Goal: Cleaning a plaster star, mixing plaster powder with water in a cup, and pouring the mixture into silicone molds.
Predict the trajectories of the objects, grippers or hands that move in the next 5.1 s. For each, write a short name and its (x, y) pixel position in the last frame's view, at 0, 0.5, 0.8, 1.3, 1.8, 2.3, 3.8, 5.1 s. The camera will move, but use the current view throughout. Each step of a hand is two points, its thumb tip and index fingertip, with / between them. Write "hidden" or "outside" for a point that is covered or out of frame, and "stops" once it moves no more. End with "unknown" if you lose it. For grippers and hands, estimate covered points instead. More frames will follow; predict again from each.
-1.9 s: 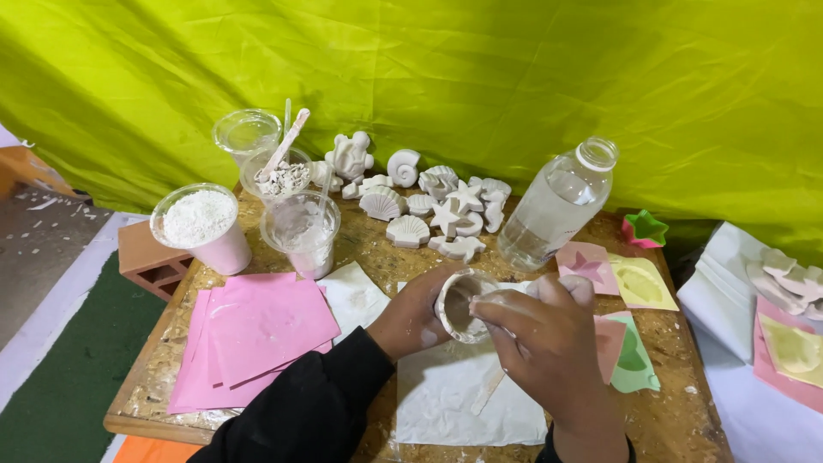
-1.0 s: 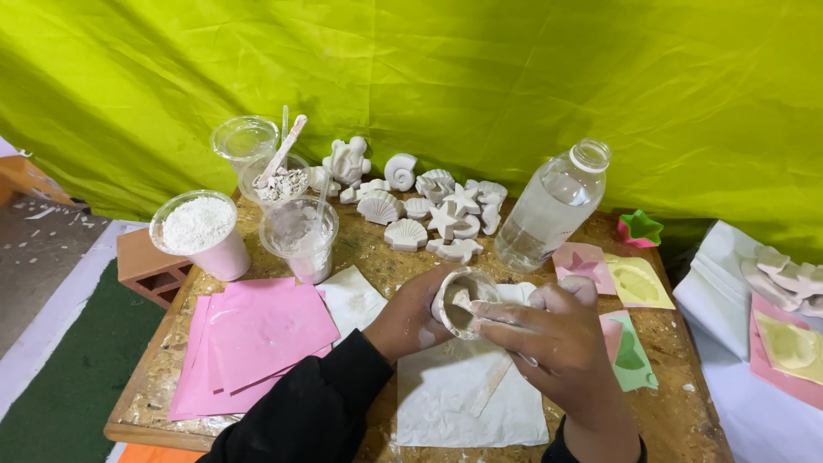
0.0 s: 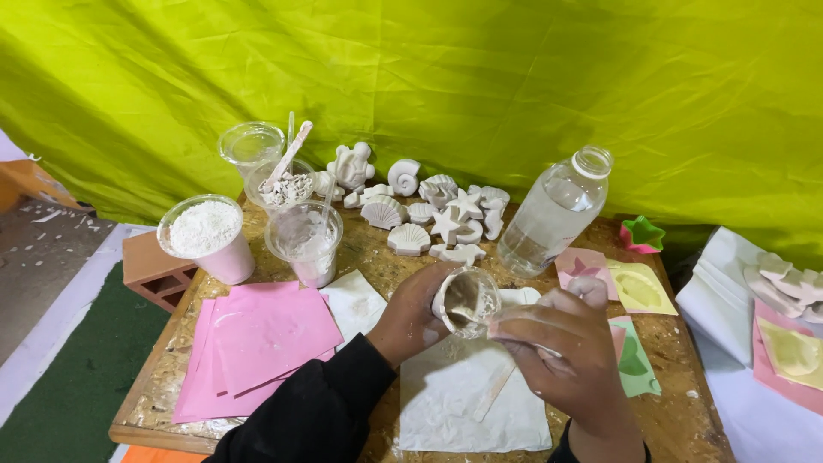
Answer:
clear plastic spoon: (504, 332) (505, 318) (498, 325) (513, 298) (489, 338) (501, 325) (528, 312) (497, 331)
left hand: (454, 313)/(470, 271) (471, 320)/(469, 270) (463, 315)/(474, 280) (460, 315)/(471, 278) (455, 323)/(470, 277) (469, 314)/(475, 284) (465, 313)/(465, 268) (453, 313)/(466, 275)
right hand: (496, 332)/(490, 332) (497, 313)/(494, 315) (484, 314)/(474, 315) (498, 307)/(498, 295) (471, 335)/(468, 336) (497, 312)/(484, 315) (519, 307)/(520, 305) (489, 319)/(478, 313)

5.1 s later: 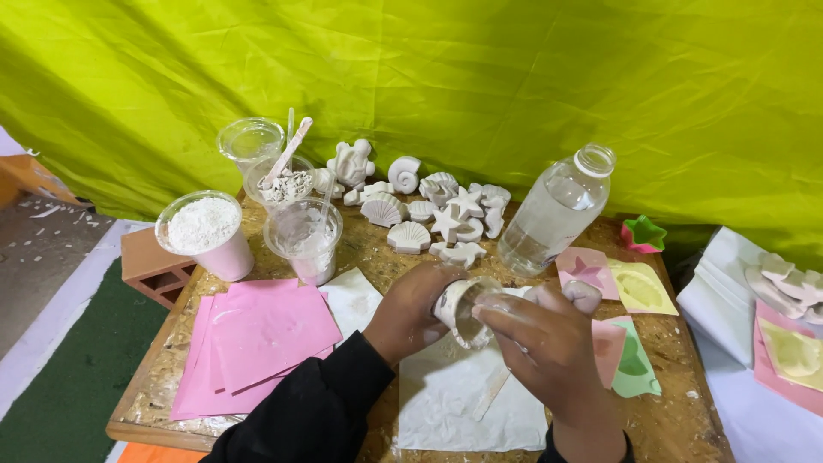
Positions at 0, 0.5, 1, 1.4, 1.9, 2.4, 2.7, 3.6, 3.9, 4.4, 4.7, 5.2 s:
small plastic mixing cup with plaster: (464, 310) (469, 298) (467, 299) (454, 301) (454, 314) (459, 316) (463, 302) (435, 265) (441, 281) (461, 308) (471, 323) (470, 338)
clear plastic spoon: (499, 331) (511, 297) (526, 289) (486, 328) (480, 335) (491, 327) (481, 324) (456, 279) (474, 294) (494, 331) (497, 361) (508, 372)
mint green silicone mold: (630, 356) (630, 356) (630, 356) (630, 356) (630, 356) (630, 356) (630, 356) (679, 350) (575, 347) (467, 370) stops
left hand: (454, 312)/(467, 274) (451, 280)/(459, 261) (455, 305)/(461, 268) (467, 315)/(457, 266) (468, 313)/(471, 282) (473, 322)/(472, 302) (474, 337)/(476, 291) (468, 297)/(458, 257) (462, 297)/(459, 256) (464, 312)/(470, 273) (448, 329)/(479, 292) (443, 332)/(486, 299)
right hand: (490, 319)/(480, 312) (490, 304)/(491, 296) (512, 290)/(524, 279) (478, 325)/(474, 327) (483, 323)/(456, 329) (483, 329)/(476, 324) (483, 335)/(520, 256) (713, 368)/(721, 378) (603, 357)/(600, 357) (493, 364)/(519, 313) (489, 368)/(485, 357) (498, 353)/(484, 343)

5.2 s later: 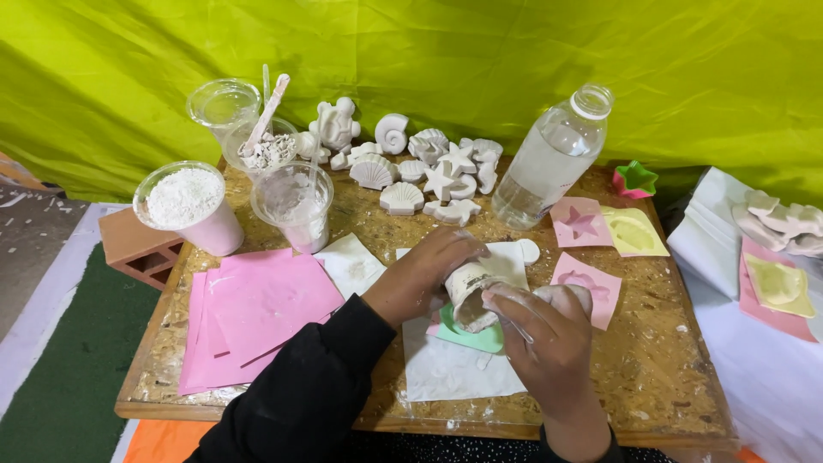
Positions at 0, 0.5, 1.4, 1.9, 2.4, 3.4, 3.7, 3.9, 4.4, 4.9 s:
small plastic mixing cup with plaster: (472, 293) (476, 288) (463, 284) (460, 288) (459, 288) (466, 293) (467, 293) (466, 292) (464, 289) (449, 257)
clear plastic spoon: (513, 323) (512, 294) (520, 311) (521, 315) (522, 317) (504, 329) (512, 327) (513, 335) (526, 344) (505, 338)
left hand: (444, 290)/(486, 254) (455, 287)/(481, 250) (456, 264)/(468, 250) (449, 258)/(465, 254) (442, 255)/(462, 250) (431, 256)/(466, 254) (446, 252)/(466, 249) (443, 255)/(465, 249) (449, 250)/(463, 247) (430, 250)/(444, 224)
right hand: (502, 305)/(488, 297) (504, 293)/(505, 283) (511, 305)/(510, 305) (517, 315)/(516, 314) (535, 320)/(536, 321) (492, 317)/(484, 313) (517, 330)/(505, 326) (525, 345)/(516, 338) (546, 363)/(537, 362) (515, 347)/(510, 341)

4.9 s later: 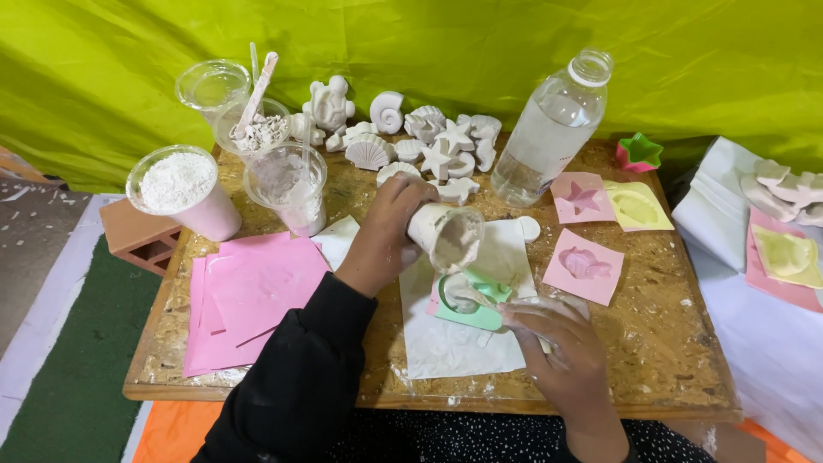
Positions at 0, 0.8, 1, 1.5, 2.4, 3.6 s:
small plastic mixing cup with plaster: (446, 235) (444, 242) (445, 241) (458, 248) (454, 267) (462, 265)
clear plastic spoon: (504, 315) (513, 306) (536, 299) (486, 269) (483, 287) (508, 315)
left hand: (427, 230)/(440, 202) (445, 228)/(446, 203) (451, 228)/(451, 206) (440, 242)/(461, 217) (454, 255)/(461, 222) (438, 220)/(453, 213)
right hand: (514, 324)/(508, 318) (527, 322)/(527, 312) (560, 320)/(571, 311) (493, 264)/(485, 268) (491, 285)/(474, 289) (528, 334)/(510, 329)

